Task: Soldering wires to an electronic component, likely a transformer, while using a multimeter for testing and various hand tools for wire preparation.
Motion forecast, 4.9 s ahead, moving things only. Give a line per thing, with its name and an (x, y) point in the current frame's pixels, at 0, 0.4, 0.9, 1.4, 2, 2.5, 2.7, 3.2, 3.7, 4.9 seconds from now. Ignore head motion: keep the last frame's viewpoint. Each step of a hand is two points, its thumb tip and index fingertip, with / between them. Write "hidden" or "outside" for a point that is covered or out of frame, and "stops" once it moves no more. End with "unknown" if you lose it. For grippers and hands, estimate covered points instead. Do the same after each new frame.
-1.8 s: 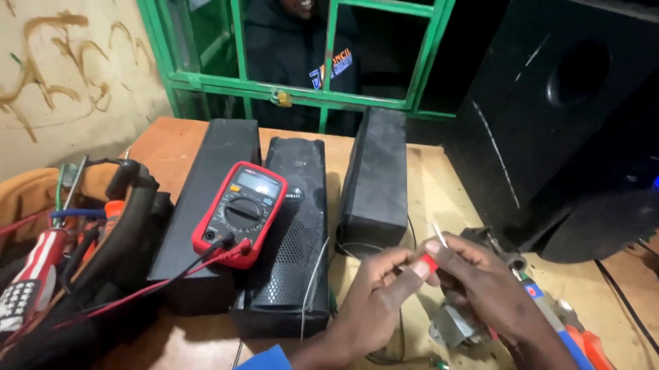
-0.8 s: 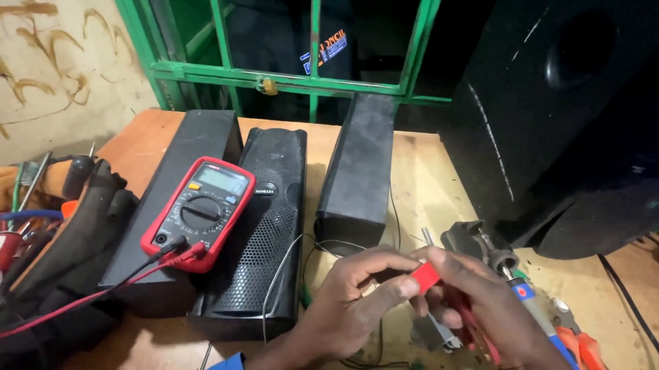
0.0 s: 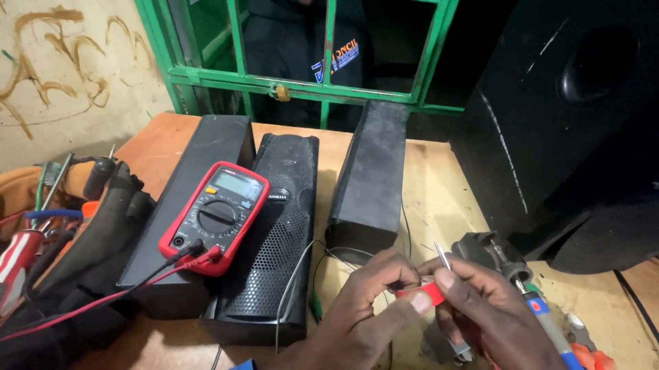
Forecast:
roll of red electrical tape: (422, 295) (444, 295) (429, 300) (420, 288) (408, 287) (401, 281) (401, 282) (396, 285) (400, 298) (404, 291)
red-handled scissors: (445, 262) (474, 314) (456, 304) (481, 283) (456, 303) (450, 300) (459, 300) (456, 299) (447, 310) (463, 291)
left hand: (426, 294)/(408, 309) (427, 296)/(442, 299) (427, 317)/(434, 306) (416, 298)/(429, 287) (409, 291)/(419, 280) (402, 281)/(410, 280) (404, 286)/(413, 278) (402, 279)/(410, 284) (400, 278)/(407, 288) (412, 301)/(420, 264)
right hand: (435, 270)/(408, 279) (463, 261)/(425, 280) (451, 276)/(428, 258) (447, 288)/(436, 269) (417, 310)/(424, 296) (409, 302)/(429, 315) (412, 305)/(419, 276) (426, 293)/(422, 289) (429, 312)/(431, 307) (436, 291)/(433, 295)

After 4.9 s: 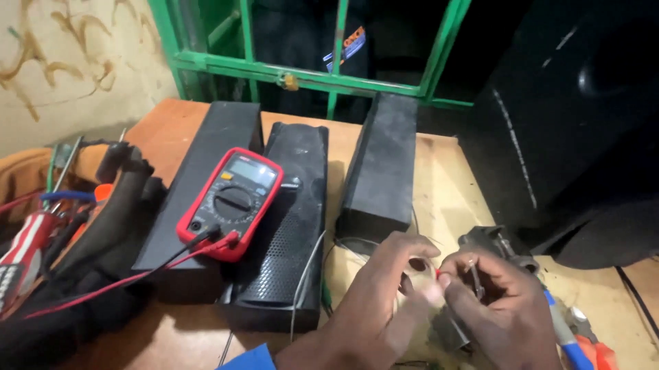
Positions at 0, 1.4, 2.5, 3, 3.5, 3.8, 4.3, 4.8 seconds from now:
roll of red electrical tape: (419, 279) (408, 278) (406, 255) (414, 267) (420, 284) (428, 290) hidden hidden
red-handled scissors: (476, 281) (491, 247) hidden (506, 302) (510, 326) (496, 321) (512, 287) (436, 260)
short strip of red tape: hidden hidden hidden hidden hidden hidden (440, 256) (427, 279)
left hand: (434, 288)/(438, 252) (422, 265)/(425, 275) (410, 261)/(430, 251) (424, 271)/(442, 237) (435, 280)/(456, 244) (446, 290)/(467, 253) (414, 315)/(441, 263) (410, 308)/(436, 268)
right hand: (448, 280)/(445, 284) (462, 252)/(440, 264) (490, 270)/(484, 252) (493, 323)/(480, 267) outside/(511, 314) (522, 346)/(492, 317) (527, 310)/(529, 306) (446, 257)/(460, 280)

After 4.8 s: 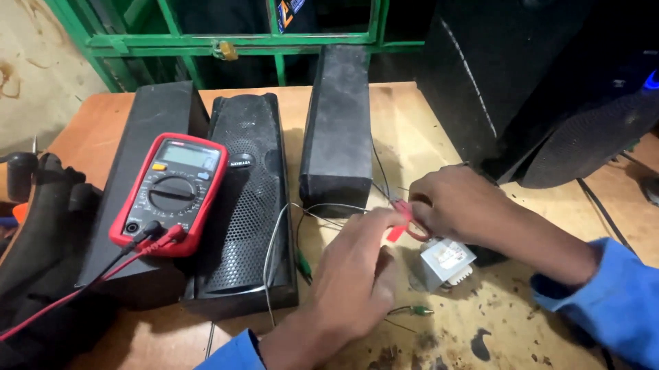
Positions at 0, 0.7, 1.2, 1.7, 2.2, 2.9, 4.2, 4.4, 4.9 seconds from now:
short strip of red tape: (396, 232) (442, 224) (441, 281) (452, 236) (446, 234) (449, 225) (424, 254) (422, 259) (414, 260)
thin cable with green RCA plug: (419, 310) (419, 310) (417, 302) (435, 259) (430, 258) (426, 257) (418, 240) (417, 239) (418, 246)
left hand: (384, 263)/(403, 219) (411, 270)/(422, 198) (396, 296)/(403, 283) (415, 263)/(419, 243) (415, 265)/(416, 248) (413, 256)/(411, 262) (405, 244)/(406, 248) (406, 244)/(406, 250) (398, 254)/(407, 247)
right hand: (416, 206)/(433, 225) (452, 240)/(445, 249) (442, 313)/(439, 286) (435, 272)/(446, 243) (427, 272)/(435, 243) (419, 269)/(443, 230) (422, 262)/(421, 273) (419, 270)/(421, 275) (417, 268)/(415, 274)

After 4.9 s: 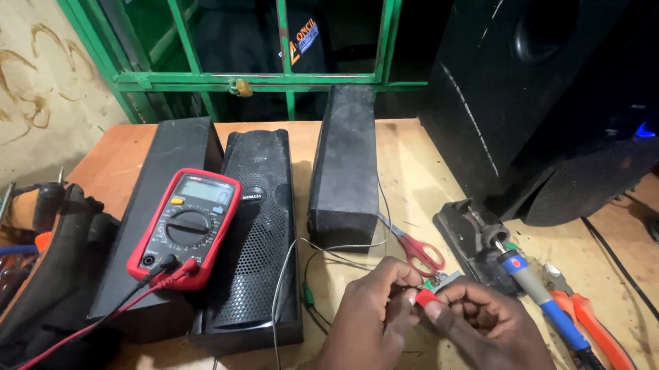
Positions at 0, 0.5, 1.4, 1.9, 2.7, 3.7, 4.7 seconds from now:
short strip of red tape: (425, 298) (429, 299) (434, 286) (433, 286) hidden hidden (428, 280)
thin cable with green RCA plug: (428, 285) (438, 290) (442, 280) (443, 286) (434, 273) stops
left hand: (409, 292)/(418, 286) (412, 296)/(422, 272) (417, 295)/(430, 284) (419, 285)/(425, 290) (426, 277)/(424, 291) (426, 281)/(435, 281) (427, 288)/(431, 281)
right hand: (428, 307)/(425, 313) (432, 309)/(435, 323) (433, 297)/(429, 304) (435, 293)/(447, 314) (429, 290)/(438, 306) (436, 285)/(446, 306) (439, 292)/(434, 278)

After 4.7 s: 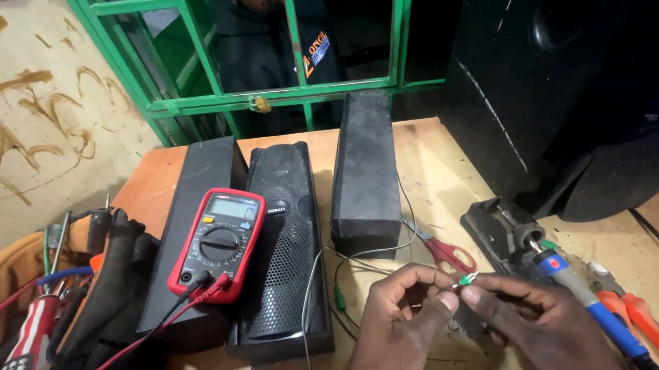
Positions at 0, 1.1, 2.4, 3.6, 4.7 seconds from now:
short strip of red tape: (456, 289) (456, 289) (457, 311) (457, 302) (453, 295)
thin cable with green RCA plug: (465, 281) (467, 288) (468, 300) (470, 297) (464, 288)
left hand: (454, 298)/(458, 291) (443, 291)/(450, 295) (453, 308)/(448, 310) (454, 302)/(452, 307) (448, 299)/(446, 308)
right hand: (469, 300)/(463, 285) (462, 302)/(459, 282) (458, 313)/(460, 295) (463, 313)/(457, 287) (461, 305)/(458, 272)

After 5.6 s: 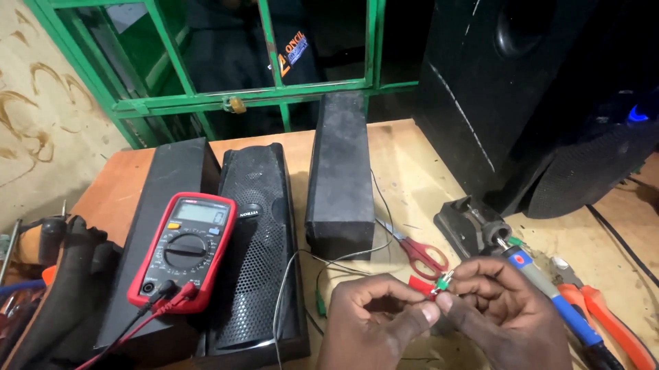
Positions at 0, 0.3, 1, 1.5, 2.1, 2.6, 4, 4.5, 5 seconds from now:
short strip of red tape: (422, 286) (426, 293) (433, 301) (438, 303) (435, 306) (439, 308) (430, 299) (429, 298) (438, 305)
thin cable with green RCA plug: (443, 284) (441, 287) (440, 287) (444, 286) (445, 291) (446, 292) (449, 302) (442, 298) (453, 302)
left hand: (440, 303)/(433, 308) (427, 300)/(428, 313) (425, 297)/(423, 314) (423, 294)/(427, 311) (424, 295)/(423, 312) (431, 290)/(432, 298) (434, 302)/(439, 309) (441, 307)/(439, 299) (441, 305)/(443, 296)
right hand: (442, 298)/(453, 273) (442, 303)/(455, 285) (441, 311)/(445, 282) (432, 322)/(429, 283) (450, 310)/(438, 285) (449, 312)/(437, 289) (451, 303)/(445, 315) (445, 296)/(444, 310) (468, 306)/(449, 282)

